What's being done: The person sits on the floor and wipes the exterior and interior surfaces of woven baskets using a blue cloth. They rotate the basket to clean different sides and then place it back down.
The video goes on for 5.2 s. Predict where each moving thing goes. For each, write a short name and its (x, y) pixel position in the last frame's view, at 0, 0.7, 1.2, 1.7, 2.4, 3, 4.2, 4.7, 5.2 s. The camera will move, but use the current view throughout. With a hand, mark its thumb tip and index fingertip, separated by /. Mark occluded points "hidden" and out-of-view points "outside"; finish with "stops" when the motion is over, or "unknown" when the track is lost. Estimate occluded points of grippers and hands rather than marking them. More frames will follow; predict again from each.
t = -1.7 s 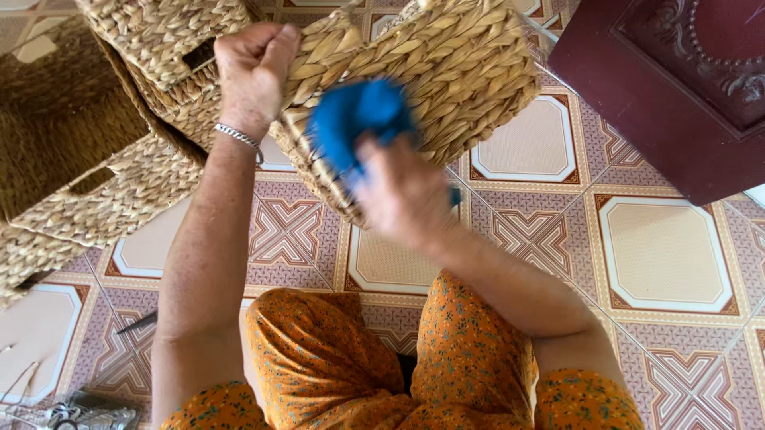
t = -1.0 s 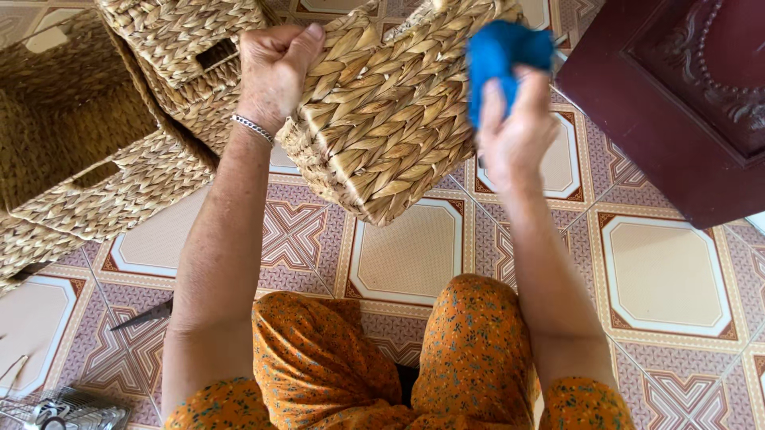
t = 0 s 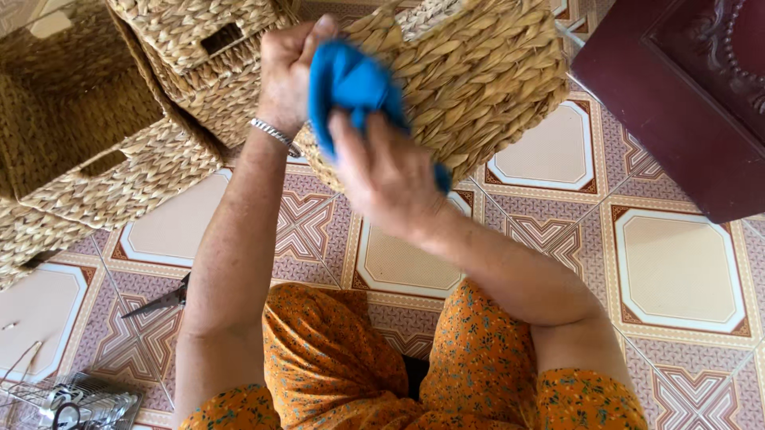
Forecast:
blue cloth: (356, 93) (467, 79) (506, 62) (325, 158) (499, 35) (465, 70) (593, 191) (471, 201) (544, 153)
shallow rectangular woven basket: (436, 90) (390, 106) (388, 83) (391, 58) (391, 83) (407, 115) (405, 133) (406, 149) (407, 145)
left hand: (331, 19)/(332, 64) (295, 2)/(300, 34) (301, 8)/outside outside outside/(307, 28) (332, 51)/(334, 69) (447, 256)/(441, 243) (425, 265)/(417, 243) (437, 259)/(416, 244)
right hand: (343, 131)/(358, 109) (464, 89)/(489, 55) (510, 61)/(535, 36) (345, 191)/(333, 157) (478, 78)/(506, 34) (465, 78)/(482, 54) (593, 175)/(602, 162) (461, 209)/(469, 192) (537, 163)/(543, 140)

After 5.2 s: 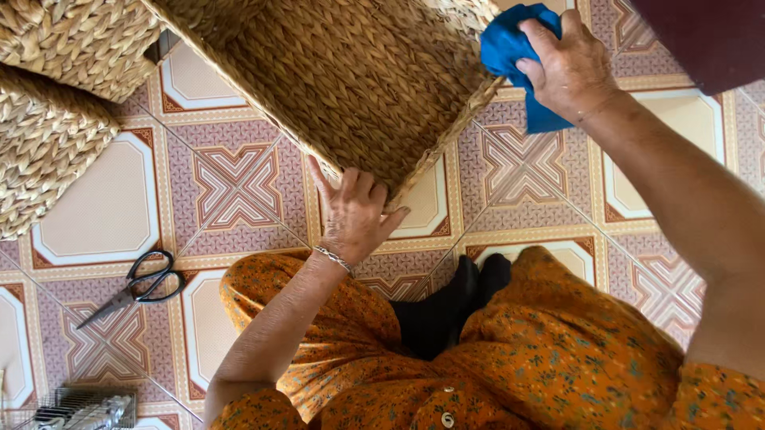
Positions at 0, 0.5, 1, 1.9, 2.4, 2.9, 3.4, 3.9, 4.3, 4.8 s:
blue cloth: (521, 50) (465, 108) (509, 132) outside (407, 194) (442, 105) (512, 45) (389, 139) (468, 69) (440, 138)
shallow rectangular woven basket: (341, 72) (354, 77) (353, 89) (347, 69) (360, 64) (369, 60) (353, 56) (357, 54) (359, 51) (364, 43)
left hand: (407, 211)/(380, 199) (413, 185)/(410, 187) (382, 220)/(389, 205) (368, 207)/(363, 199) (267, 156)/(263, 136) (389, 207)/(365, 215) (357, 199)/(336, 193) (359, 199)/(334, 203) (354, 203)/(336, 168) (266, 120)/(219, 94)
right hand: (512, 65)/(519, 31) (468, 137)/(463, 116) (502, 126)/(495, 105) (425, 13)/outside (409, 215)/(399, 175) (434, 137)/(433, 98) (501, 29)/(517, 4) (414, 147)/(401, 119) (463, 81)/(472, 49) (435, 118)/(426, 91)

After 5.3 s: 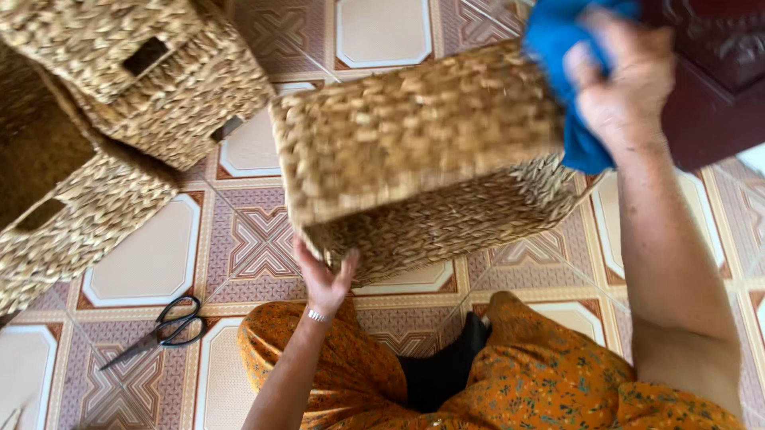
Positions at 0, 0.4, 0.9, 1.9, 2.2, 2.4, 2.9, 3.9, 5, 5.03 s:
blue cloth: (568, 60) (557, 118) (438, 172) (503, 100) (631, 104) (620, 97) (610, 138) (370, 171) (419, 114) (413, 111)
shallow rectangular woven basket: (430, 161) (451, 194) (459, 192) (443, 186) (446, 190) (437, 179) (440, 144) (448, 137) stops
left hand: (352, 252)/(298, 223) (341, 248)/(328, 201) (337, 253)/(281, 194) (326, 252)/(278, 199) (307, 213)/(284, 174) (327, 222)/(269, 157) (396, 274)/(354, 236) (400, 255)/(340, 215) (406, 253)/(341, 208) (406, 254)/(342, 208)
right hand: (572, 68)/(585, 30) (553, 132)/(573, 100) (445, 183)/(453, 159) (507, 117)/(532, 85) (648, 79)/(648, 80) (640, 70)/(640, 69) (629, 121)/(631, 120) (403, 179)/(387, 180) (436, 94)/(435, 72) (422, 97)/(425, 71)

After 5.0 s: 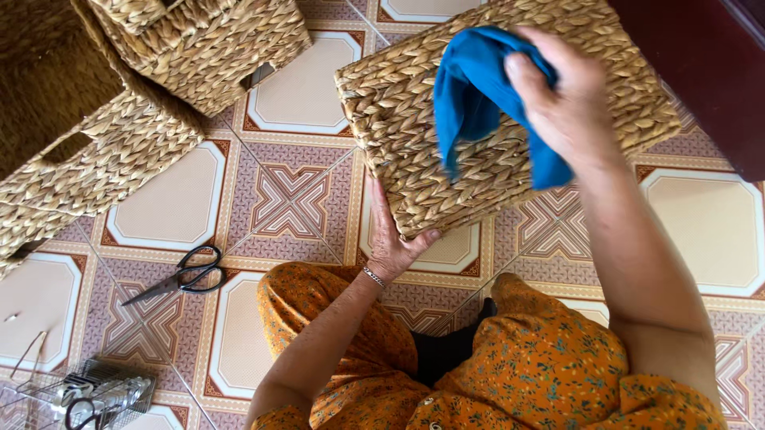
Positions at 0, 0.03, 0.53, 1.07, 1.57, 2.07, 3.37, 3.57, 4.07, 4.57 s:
blue cloth: (484, 86) (478, 81) (372, 148) (598, 22) (440, 159) (458, 163) (627, 116) (467, 149) (603, 109) (400, 177)
shallow rectangular woven basket: (502, 113) (506, 111) (509, 103) (504, 105) (502, 113) (501, 112) (481, 125) (504, 111) (495, 106) (506, 106)
left hand: (439, 236)/(376, 179) (439, 237)/(376, 179) (436, 236)/(375, 181) (438, 236)/(378, 180) (433, 238)/(371, 181) (413, 220)/(360, 156) (383, 187)/(356, 155) (381, 189)/(356, 157) (397, 189)/(361, 150) (431, 209)/(422, 190)
right hand: (511, 64)/(512, 38) (493, 66)/(500, 34) (386, 151)/(357, 128) (569, 23)/(592, 3) (472, 159)/(457, 130) (467, 172)/(475, 152) (601, 142)/(627, 99) (468, 173)/(470, 140) (592, 121)/(603, 94) (401, 193)/(393, 162)

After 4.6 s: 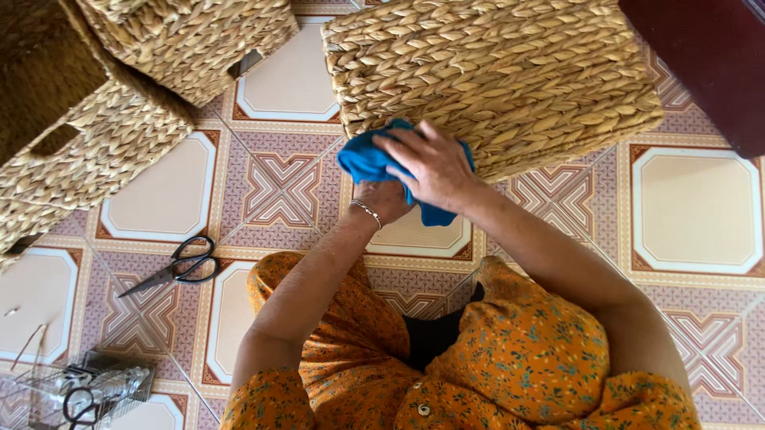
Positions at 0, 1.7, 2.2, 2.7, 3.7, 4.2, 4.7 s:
blue cloth: (382, 158) (519, 52) (517, 1) (635, 76) (713, 272) (714, 275) outside
shallow rectangular woven basket: (490, 84) (476, 91) (462, 86) (458, 98) (639, 250) outside outside
left hand: (417, 192)/(409, 173) (389, 169)/(345, 145) (385, 176)/(344, 144) (371, 189)/(346, 151) (488, 255)/(501, 197) (654, 254)/(661, 201) (660, 256)/(691, 222)
right hand: (384, 174)/(374, 143) (517, 81)/(516, 60) (542, 31)/outside (630, 84)/(659, 54) (676, 321)/(724, 303) (648, 299)/(677, 280) outside

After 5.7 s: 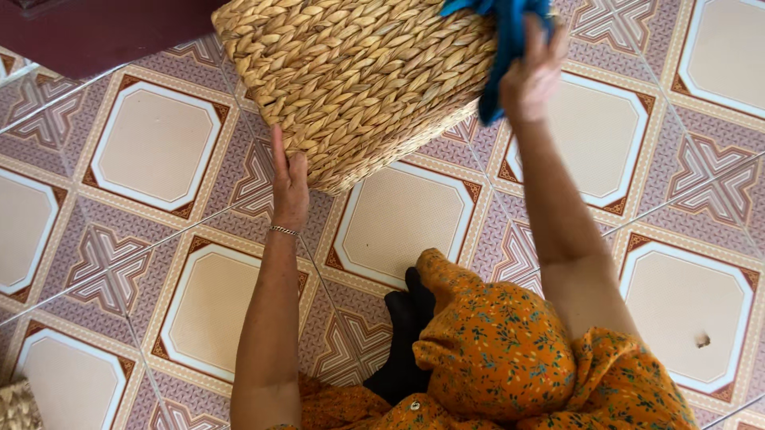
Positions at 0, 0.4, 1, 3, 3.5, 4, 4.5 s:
blue cloth: (508, 36) (333, 113) (469, 30) hidden hidden hidden (354, 117)
shallow rectangular woven basket: (371, 72) (386, 64) (376, 68) (313, 146) stops
left hand: (301, 156)/(276, 127) (318, 156)/(277, 121) (339, 183)/(299, 150) outside outside outside outside
right hand: (522, 65)/(518, 22) (372, 149)/(352, 134) (480, 28)/outside unknown

